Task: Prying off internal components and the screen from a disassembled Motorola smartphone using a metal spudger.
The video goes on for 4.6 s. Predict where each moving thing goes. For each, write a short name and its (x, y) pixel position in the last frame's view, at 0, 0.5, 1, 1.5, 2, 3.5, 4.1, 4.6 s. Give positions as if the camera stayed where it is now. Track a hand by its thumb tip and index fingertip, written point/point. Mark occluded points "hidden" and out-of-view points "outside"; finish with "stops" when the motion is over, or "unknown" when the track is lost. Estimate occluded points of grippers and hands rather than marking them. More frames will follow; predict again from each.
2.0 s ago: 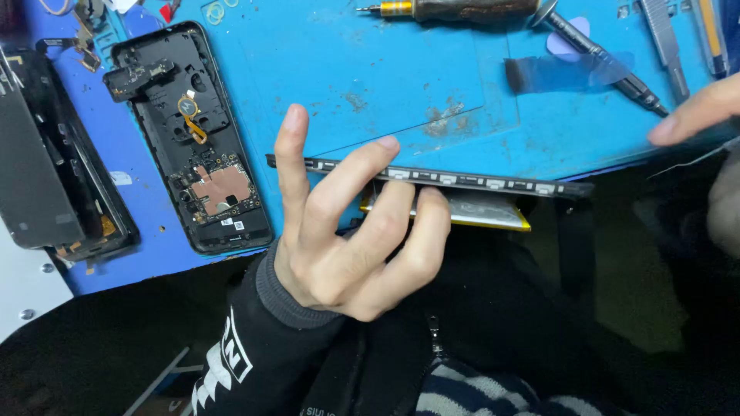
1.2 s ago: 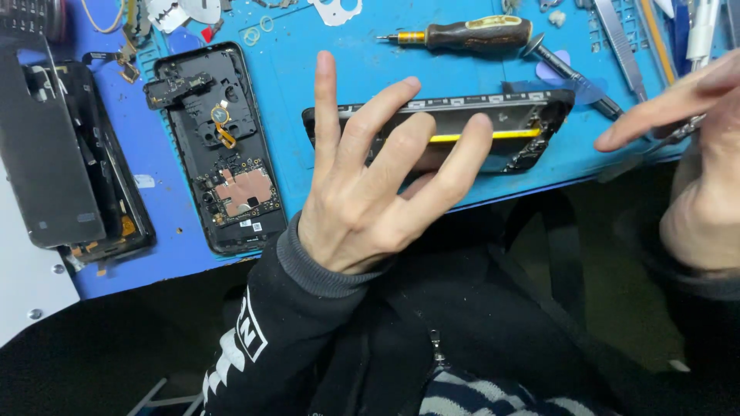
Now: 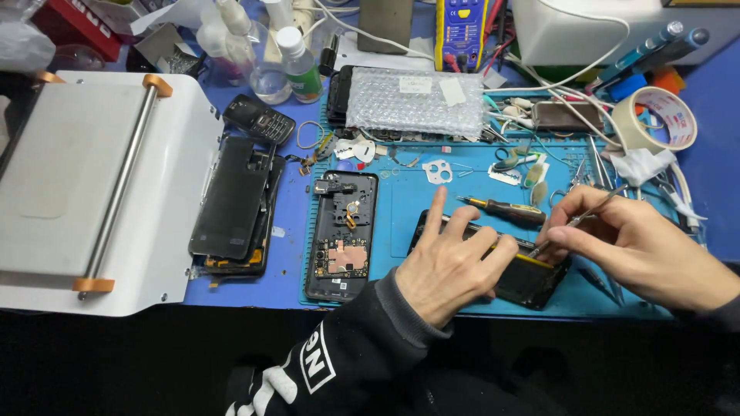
metal spudger: (575, 221) (564, 219) (560, 221) (577, 210) (559, 219) (585, 240) (576, 235) (565, 231)
left hand: (494, 285)/(508, 242) (479, 251)/(481, 243) (486, 251)/(483, 240) (466, 247)/(515, 214) (465, 276)/(494, 226) (476, 259)/(486, 239) (472, 283)/(488, 232) (470, 252)/(475, 235)
right hand: (549, 233)/(554, 233) (545, 230)/(544, 223) (537, 231)/(547, 226) (541, 225)/(554, 218) (531, 230)/(541, 222) (556, 240)/(574, 235) (546, 240)/(556, 238) (538, 238)/(547, 237)

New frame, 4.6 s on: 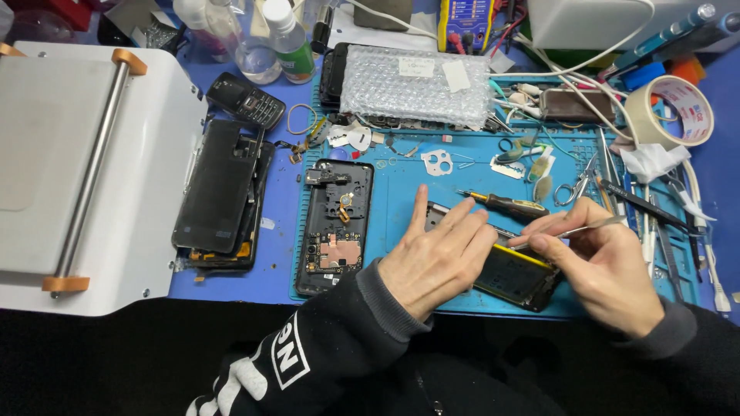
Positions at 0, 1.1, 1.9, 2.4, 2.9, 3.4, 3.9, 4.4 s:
phone frame with screen: (491, 257) (490, 252) (497, 255) (501, 264) (510, 265) (508, 267) stops
yellow-edged Motorola battery: (509, 268) (507, 266) (515, 271) (519, 280) stops
metal spudger: (567, 233) (569, 236) (603, 242) (641, 266) (624, 249) (580, 236) (596, 241) (609, 245)
left hand: (474, 250)/(480, 234) (479, 250)/(478, 236) (482, 255)/(487, 238) (473, 277)/(498, 246) (484, 262)/(501, 249) (527, 273)/(541, 261) (532, 273)/(527, 271) (534, 267)/(531, 263)
right hand: (540, 239)/(549, 238) (541, 237)/(555, 240) (565, 243)/(587, 240) (601, 264)/(622, 259) (592, 253)/(598, 253) (563, 247)/(571, 240) (578, 248)/(589, 238) (579, 246)/(588, 242)

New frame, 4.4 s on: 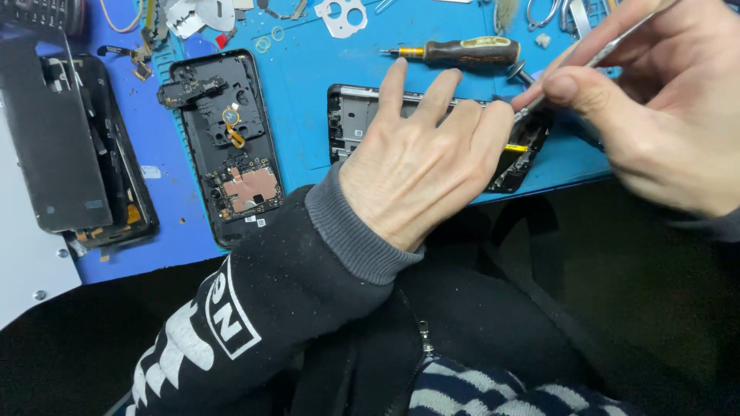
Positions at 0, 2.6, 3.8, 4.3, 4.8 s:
phone frame with screen: (439, 136) (427, 145) (424, 160) (411, 143) (411, 143)
yellow-edged Motorola battery: (465, 156) (470, 202) (571, 181) (593, 96) (451, 170)
metal spudger: (601, 55) hidden (520, 110) stops
left hand: (483, 129)/(477, 124) (446, 178)/(456, 158) (412, 190)/(411, 98) (433, 197)/(416, 140) (383, 227)/(386, 239)
right hand: (550, 73)/(566, 61) (637, 68)/(646, 23) (562, 195)/(591, 194) (611, 101)/(579, 90) (464, 173)/(451, 150)

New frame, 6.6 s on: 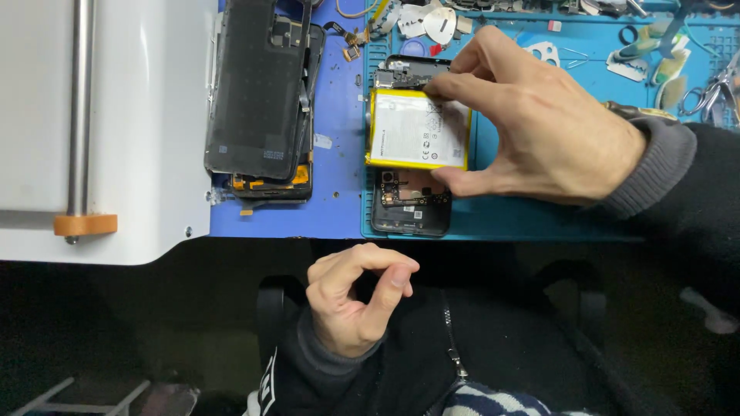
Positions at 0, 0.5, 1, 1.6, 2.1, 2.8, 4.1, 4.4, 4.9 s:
phone frame with screen: (588, 166) (588, 166) (588, 166) (623, 174) (616, 179) (623, 179) (635, 176) (628, 185) (622, 191)
yellow-edged Motorola battery: (419, 131) (433, 138) stops
left hand: (405, 262)/(407, 261) (477, 298)/(472, 289) (637, 266)/(680, 235) (645, 227)/(691, 110) (637, 230)/(665, 125) (644, 230)/(674, 104) (652, 230)/(698, 108) (653, 235)/(694, 118) (646, 236)/(677, 132)
right hand: (444, 184)/(435, 87) (497, 169)/(490, 69) outside (728, 193)/(737, 167) (692, 165)/(708, 148) (684, 165)/(694, 154) (711, 176)/(716, 190) outside outside

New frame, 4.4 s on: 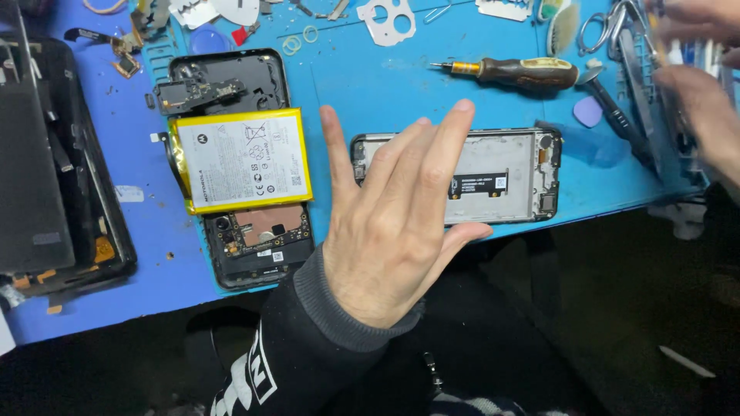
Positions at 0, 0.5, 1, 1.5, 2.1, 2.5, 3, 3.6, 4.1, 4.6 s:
black curved tweezers: hidden (724, 22) (733, 136) (634, 146) (594, 165) (564, 196) (612, 205) (660, 215) outside hidden
left hand: (482, 240)/(462, 109) (483, 236)/(463, 122) (490, 228)/(452, 123) (484, 223)/(440, 117) (484, 225)/(440, 119) (488, 224)/(442, 121) (490, 223)/(444, 117) (517, 264)/(539, 243) (546, 355)/(472, 339) (516, 318)/(560, 306)
right hand: (671, 89)/(657, 58) (726, 58)/(722, 35) (705, 155)/(674, 140) (588, 145)/(629, 140) (549, 155)/(592, 163) (530, 171)/(561, 175) unknown

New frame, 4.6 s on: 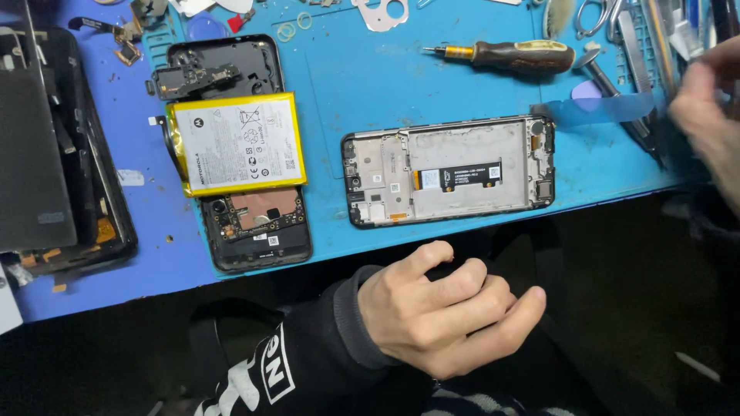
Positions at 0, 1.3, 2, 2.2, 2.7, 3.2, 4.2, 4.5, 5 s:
phone frame with screen: (449, 171) (449, 171) (422, 182) (422, 183) (423, 186) (424, 185) (429, 184) (431, 187) (442, 186)
metal spudger: hidden (703, 152) (623, 140) (590, 137) (587, 132) (582, 137) (586, 138) (614, 135) (553, 204)
left hand: (498, 302)/(540, 289) (484, 228)/(465, 96) (476, 224)/(447, 169) (475, 235)/(481, 203) (470, 237)/(488, 204) (470, 235)/(487, 203) (474, 232)/(490, 202) (479, 235)/(493, 205) (476, 256)/(491, 212)
right hand: (679, 91)/(693, 73) (689, 134)/(637, 161) (592, 129)/(601, 130) (542, 138)/(571, 135) (540, 134)/(566, 130) (533, 136)/(559, 141) (538, 140)/(567, 134) (527, 134)/(536, 121) (567, 165)/(497, 139)

